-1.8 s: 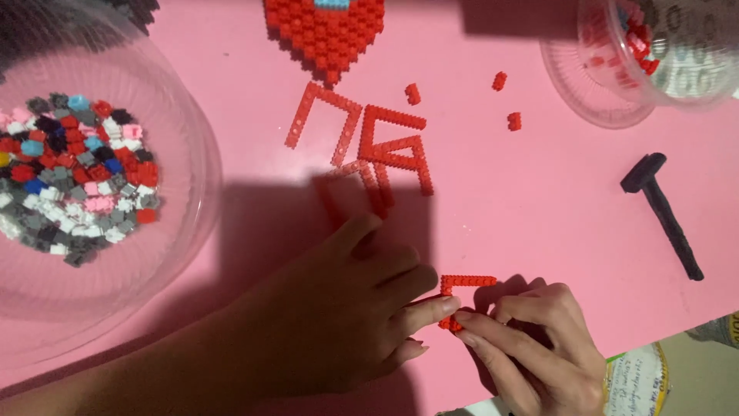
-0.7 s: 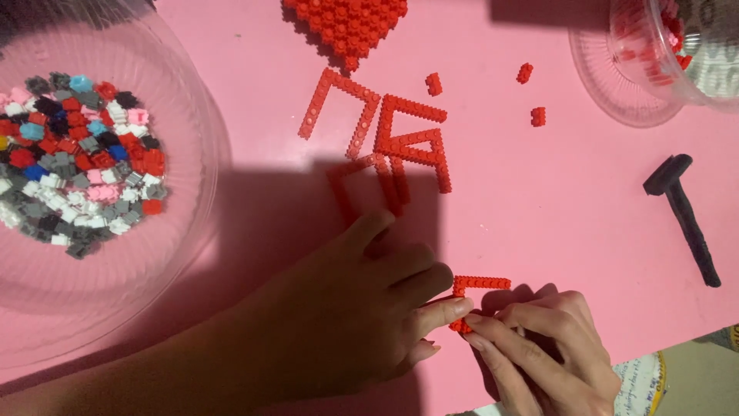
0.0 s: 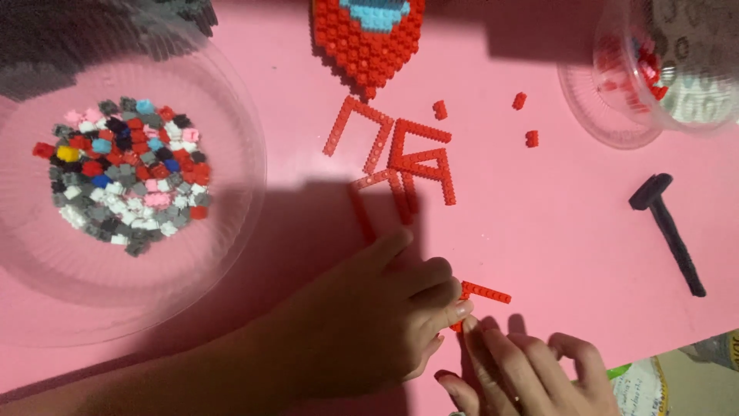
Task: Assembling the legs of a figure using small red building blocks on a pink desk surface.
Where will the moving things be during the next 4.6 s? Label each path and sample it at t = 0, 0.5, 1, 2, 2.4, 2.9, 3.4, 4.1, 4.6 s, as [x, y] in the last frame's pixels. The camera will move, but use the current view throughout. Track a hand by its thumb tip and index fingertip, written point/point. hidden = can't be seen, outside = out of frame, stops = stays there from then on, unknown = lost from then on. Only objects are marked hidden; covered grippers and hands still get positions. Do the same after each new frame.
red U-shaped block frame: [473, 303] [485, 314] [517, 200] [486, 178] [474, 170] stops
red U-shaped block frame: [427, 173] [427, 173] [427, 173] [440, 172] [405, 189] stops
small red building block: [440, 109] [440, 109] [440, 109] [445, 102] [446, 147] [448, 203] [450, 259] [451, 266] [442, 274]
small red building block: [532, 139] [532, 139] [532, 139] [532, 139] [532, 139] [532, 139] [532, 139] [531, 142] [505, 198]
left hand: [439, 317]/[418, 324] [450, 314]/[413, 342] [451, 301]/[467, 296] [456, 303]/[454, 194] [445, 295]/[460, 199] [474, 342]/[457, 319] [445, 323]/[403, 333] [435, 316]/[444, 249] [436, 318]/[430, 261]
right hand: [442, 373]/[476, 325] [480, 354]/[506, 284] [511, 233]/[554, 188] [456, 110]/[452, 93] [548, 161]/[533, 146] [496, 302]/[472, 276] [468, 267]/[462, 233] [531, 150]/[538, 135] [489, 298]/[481, 270]

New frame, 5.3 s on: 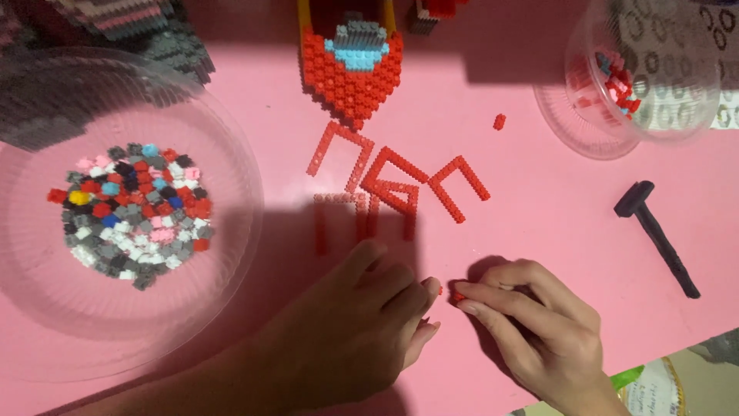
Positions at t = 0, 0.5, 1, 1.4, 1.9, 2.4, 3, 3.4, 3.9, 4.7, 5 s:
small red building block: [457, 297] [445, 292] [441, 289] [444, 288] [447, 287] [437, 286] [442, 287] [445, 287] [449, 288] [452, 302] [452, 302]
small red building block: [499, 121] [499, 121] [499, 121] [499, 121] [499, 121] [499, 121] [499, 121] [499, 121] [500, 131] [473, 303] [474, 298]
left hand: [434, 323]/[415, 303] [437, 324]/[420, 305] [430, 316]/[410, 315] [411, 317]/[403, 314] [427, 317]/[409, 314] [404, 321]/[391, 323] [407, 316]/[402, 313] [406, 299]/[392, 317] [429, 312]/[399, 313] [436, 329]/[414, 302] [431, 323]/[413, 315]
right hand: [467, 302]/[459, 283] [455, 296]/[447, 280] [451, 297]/[445, 280] [438, 301]/[442, 276] [450, 301]/[446, 270] [438, 298]/[441, 274] [435, 291]/[447, 283] [438, 344]/[443, 275] [511, 137]/[502, 121] [471, 318]/[468, 289] [477, 311]/[478, 289]

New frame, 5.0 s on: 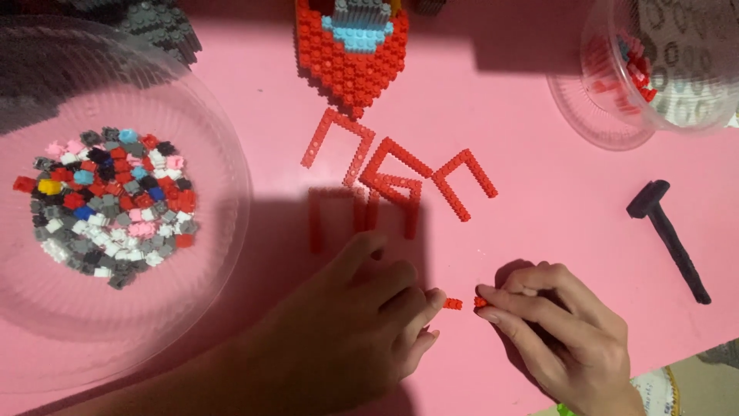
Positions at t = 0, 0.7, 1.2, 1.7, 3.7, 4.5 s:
small red building block: [448, 303] [448, 302] [448, 302] [446, 299] hidden [418, 297]
small red building block: [457, 305] [457, 304] [456, 304] [453, 300] hidden [415, 285]
small red building block: [480, 302] [470, 306] [465, 306] hidden hidden [409, 266]
left hand: [435, 327]/[416, 318] [436, 328]/[405, 331] [433, 321]/[405, 327] [420, 330]/[420, 319] unknown
right hand: [484, 315]/[485, 292] [470, 310]/[475, 296] [470, 309]/[471, 299] [461, 316]/[469, 288] outside [609, 98]/[586, 65]

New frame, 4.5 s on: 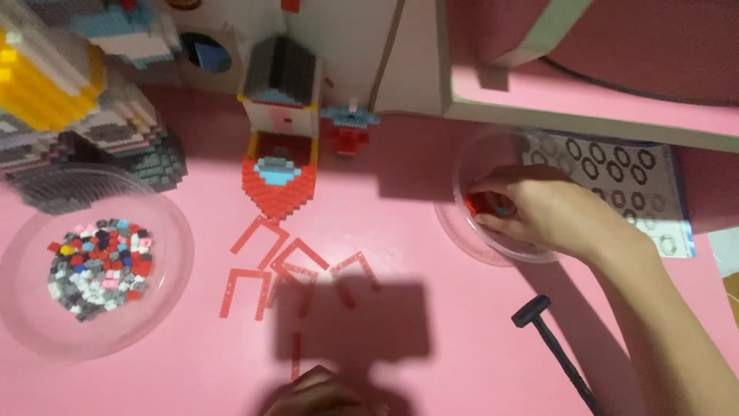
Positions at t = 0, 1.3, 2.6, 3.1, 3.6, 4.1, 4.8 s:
small red building block: hidden [440, 335] [342, 396] [339, 394] [339, 394] [342, 395] hidden
left hand: outside [303, 390]/[288, 414] [296, 372]/[292, 393] [296, 370]/[285, 399] [283, 387]/outside [293, 390]/[282, 410] [301, 396]/[279, 411]
right hand: [483, 221]/[469, 195] [407, 373]/[414, 360] [347, 394]/[346, 394] [345, 408]/[341, 393] [345, 404]/[346, 386] [345, 405]/[349, 388] [343, 394]/[337, 377]

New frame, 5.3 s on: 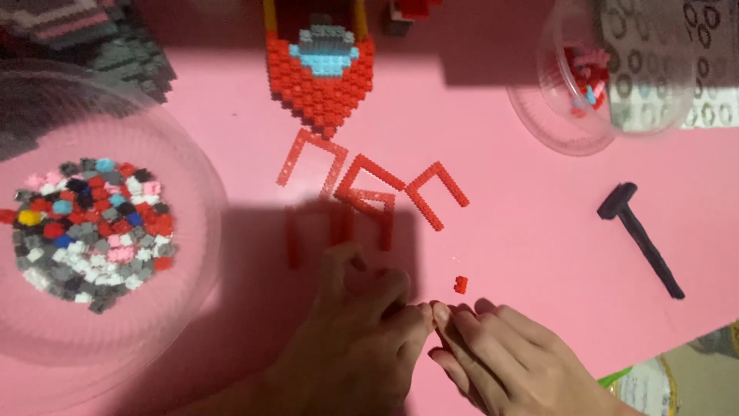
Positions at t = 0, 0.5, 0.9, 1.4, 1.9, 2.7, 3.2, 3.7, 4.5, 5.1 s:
small red building block: [380, 276] [380, 276] [380, 276] [380, 276] [380, 276] [380, 276] [380, 276] [380, 276] [398, 309] [398, 316]
small red building block: hidden [437, 317] [436, 316] [440, 319] [440, 323] [437, 318] [437, 315] [438, 322] [433, 328] [405, 316]
small red building block: [461, 284] [459, 285] [456, 294] [473, 319] [464, 316] [455, 314] hidden hidden hidden hidden
left hand: [385, 327]/[389, 346] [415, 315]/[397, 332] [394, 322]/[399, 323] [430, 312]/[410, 319] [400, 310]/[390, 340] [389, 340]/[403, 326] [380, 333]/[384, 345] [428, 336]/[408, 333] [373, 377]/[360, 364] [357, 372]/[368, 360]
right hand: [433, 351]/[441, 314] [479, 298]/[463, 266] [471, 305]/[455, 272] [482, 332]/[475, 318] [476, 325]/[463, 309] [469, 323]/[457, 306] [458, 325]/[450, 305] [452, 358]/[456, 309] [446, 335]/[436, 317] [416, 320]/[410, 306]

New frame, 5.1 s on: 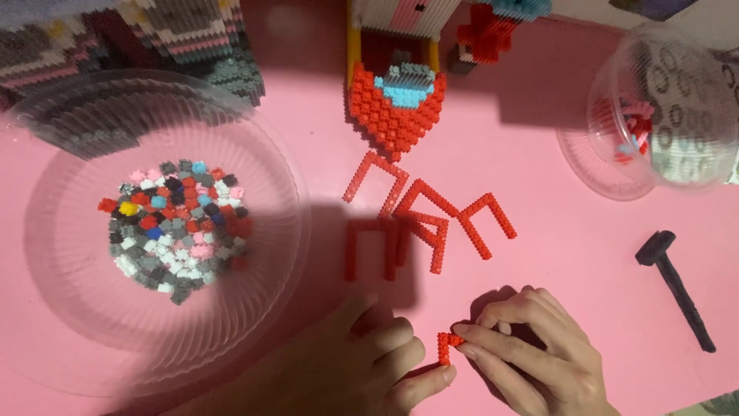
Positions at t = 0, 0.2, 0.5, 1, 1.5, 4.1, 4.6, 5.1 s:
left hand: [401, 390]/[412, 380] [403, 385]/[406, 381] [403, 381]/[410, 379] stops
right hand: [466, 345]/[460, 330] [466, 342]/[461, 327] [465, 341]/[455, 326] [461, 344]/[456, 323] [451, 344]/[448, 330] [612, 127]/[615, 114] [702, 110]/[695, 107] [597, 317]/[620, 318]

